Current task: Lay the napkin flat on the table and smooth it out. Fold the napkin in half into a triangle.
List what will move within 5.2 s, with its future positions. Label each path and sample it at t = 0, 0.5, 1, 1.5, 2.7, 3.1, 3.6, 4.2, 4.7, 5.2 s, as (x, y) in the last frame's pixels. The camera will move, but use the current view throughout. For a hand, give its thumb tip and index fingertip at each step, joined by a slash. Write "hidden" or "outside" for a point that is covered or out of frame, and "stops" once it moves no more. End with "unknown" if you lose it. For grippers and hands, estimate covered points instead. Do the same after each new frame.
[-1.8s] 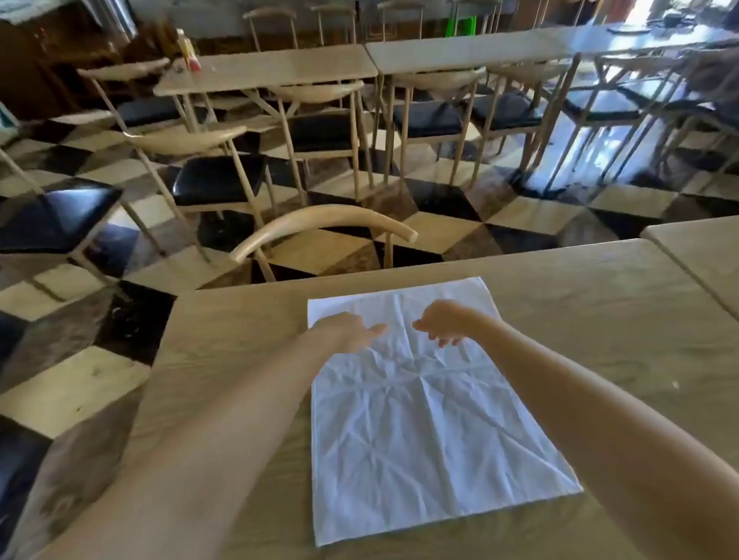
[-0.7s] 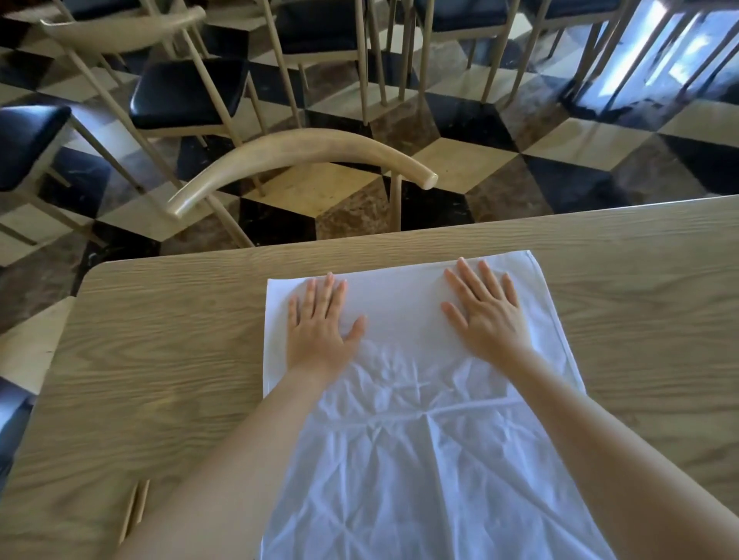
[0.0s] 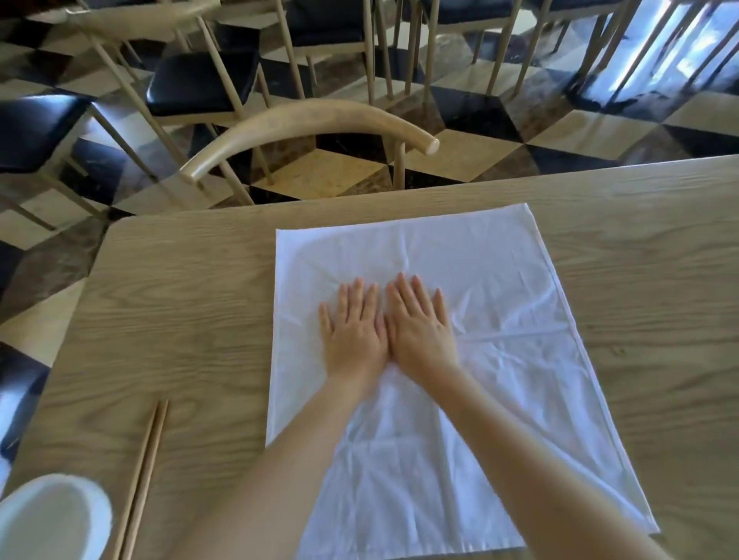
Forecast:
white cloth napkin: (433, 375) (433, 375) (433, 375) (433, 375) (471, 359) (464, 325) (458, 311) (447, 319) (479, 298) (463, 297)
left hand: (384, 310)/(373, 287) (328, 352)/(302, 315) (363, 425)/(347, 371) (343, 488)/(324, 417) (376, 361)/(372, 362) (481, 218)/(475, 222) (482, 214)/(483, 216) (471, 214)/(466, 213) (400, 223)/(397, 220) (306, 237)/(308, 235)
right hand: (390, 316)/(395, 291) (492, 353)/(506, 313) (377, 407)/(394, 363) (511, 470)/(542, 418) (385, 375)/(405, 429) (522, 213)/(523, 243) (531, 215)/(528, 223) (536, 208)/(537, 215) (426, 240)/(439, 220) (430, 232)/(447, 204)

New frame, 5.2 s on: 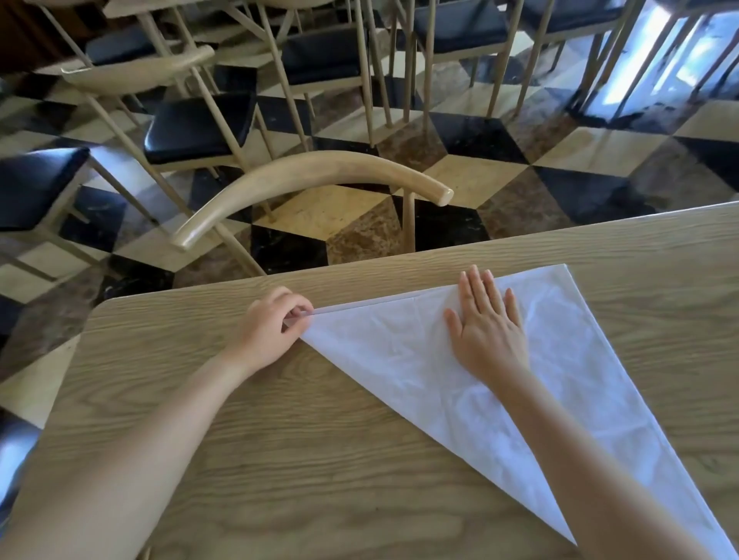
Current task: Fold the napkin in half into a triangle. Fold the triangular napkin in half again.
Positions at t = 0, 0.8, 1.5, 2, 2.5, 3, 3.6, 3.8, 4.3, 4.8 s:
white cloth napkin: (497, 381) (477, 385) (486, 382) (515, 384) (515, 384) (515, 384) (515, 384) (515, 384) (501, 375) (508, 360)
left hand: (308, 317)/(310, 314) (302, 315)/(289, 322) (304, 302)/(289, 313) (348, 314)/(349, 286) (404, 344)/(391, 297) (449, 377)/(433, 326) (500, 491)/(509, 423) (487, 468)/(502, 423) (481, 449)/(499, 444) (493, 452)/(482, 450)
right hand: (452, 306)/(468, 270) (456, 287)/(458, 289) (463, 276)/(466, 282) (419, 310)/(423, 279) (535, 281)/(545, 249) (487, 383)/(505, 341) (546, 549)/(565, 488) outside/(616, 520) outside outside/(721, 375)

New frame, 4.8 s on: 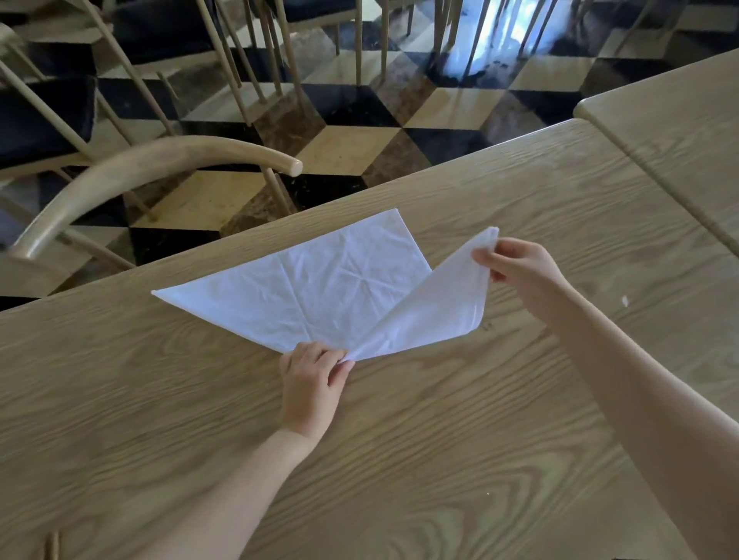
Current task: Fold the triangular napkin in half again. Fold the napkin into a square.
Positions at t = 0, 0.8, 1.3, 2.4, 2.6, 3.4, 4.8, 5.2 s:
white cloth napkin: (352, 289) (333, 287) (326, 285) (326, 285) (326, 285) (326, 285) (343, 285) (353, 280)
left hand: (347, 357)/(342, 360) (339, 366)/(331, 371) (363, 338)/(358, 310) (394, 311)/(371, 285) (376, 335)/(351, 306) (364, 351)/(344, 323) (226, 234)/(237, 228) (323, 314)/(319, 283)
right hand: (474, 253)/(475, 263) (401, 223)/(402, 228) (362, 283)/(362, 260) (390, 248)/(389, 217) (388, 246)/(392, 215) (375, 224)/(378, 197) (242, 260)/(245, 272) (327, 224)/(328, 224)

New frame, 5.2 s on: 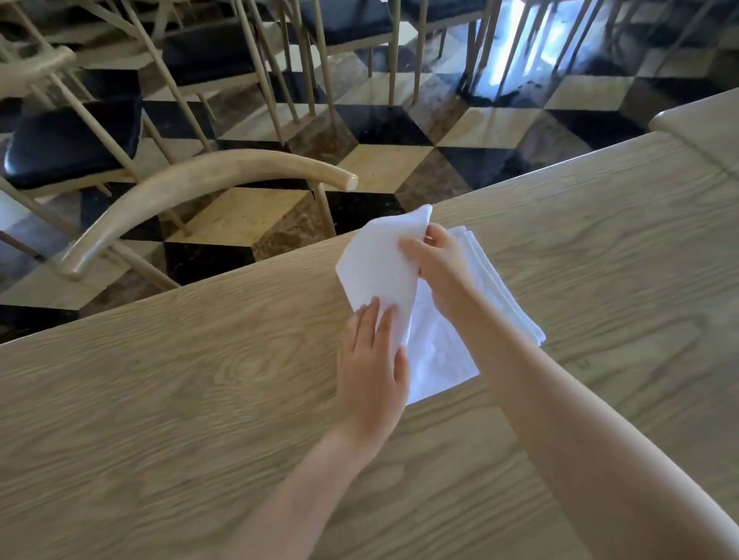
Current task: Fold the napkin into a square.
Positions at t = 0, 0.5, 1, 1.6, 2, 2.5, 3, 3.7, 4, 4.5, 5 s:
left hand: (399, 346)/(391, 309) (406, 373)/(403, 352) (400, 375)/(397, 360) (439, 351)/(409, 320) (434, 366)/(394, 336) (432, 371)/(394, 343) (421, 382)/(387, 350) (384, 402)/(385, 352) (394, 405)/(408, 394) (407, 392)/(401, 395) (407, 381)/(399, 384)
right hand: (403, 243)/(399, 242) (452, 223)/(452, 228) (452, 231)/(451, 225) (461, 227)/(460, 227) (373, 316)/(347, 295) (375, 257)/(364, 226) (410, 300)/(393, 268) (411, 282)/(408, 243) (414, 434)/(420, 379) (427, 393)/(421, 403) (415, 384)/(416, 388)

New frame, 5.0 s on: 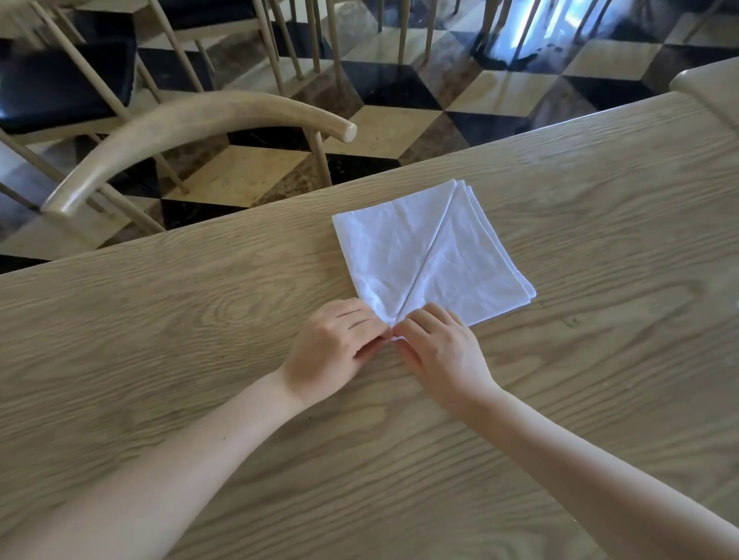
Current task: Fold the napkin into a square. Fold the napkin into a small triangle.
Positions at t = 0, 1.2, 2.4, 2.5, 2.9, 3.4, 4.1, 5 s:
white cloth napkin: (427, 256) (431, 197) (314, 295) (314, 294) (319, 290) (322, 292) (320, 292) (331, 320)
left hand: (392, 327)/(384, 331) (430, 215)/(434, 197) (256, 237)/(248, 219) (243, 273)/(239, 252) (220, 302)/(223, 290) (241, 272)/(243, 264) (276, 240)/(284, 231) (204, 309)/(225, 304)
right hand: (400, 331)/(401, 336) (464, 196)/(460, 193) (292, 174)/(304, 185) (318, 193)/(335, 210) (390, 246)/(396, 256) (389, 247)/(396, 244) (334, 221)/(343, 221) (420, 257)/(398, 257)

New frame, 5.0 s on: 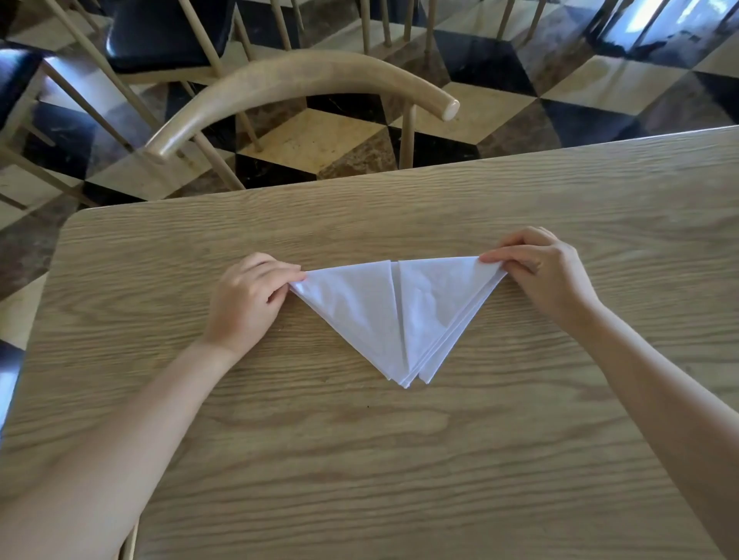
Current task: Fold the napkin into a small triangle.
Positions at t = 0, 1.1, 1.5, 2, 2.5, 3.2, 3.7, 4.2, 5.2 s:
left hand: (280, 274)/(300, 273) (404, 368)/(405, 358) (407, 383)/(402, 368) (401, 366)/(397, 366) (401, 376)/(399, 376) (409, 399)/(411, 363) (411, 402)/(414, 363) (358, 301)/(369, 274) (397, 267)/(393, 248)
right hand: (510, 261)/(485, 257) (501, 280)/(487, 265) (423, 397)/(437, 392) (429, 380)/(430, 389) (424, 390)/(417, 384) (461, 276)/(461, 239) (380, 290)/(363, 254) (413, 276)/(415, 266) (403, 273)/(395, 264)

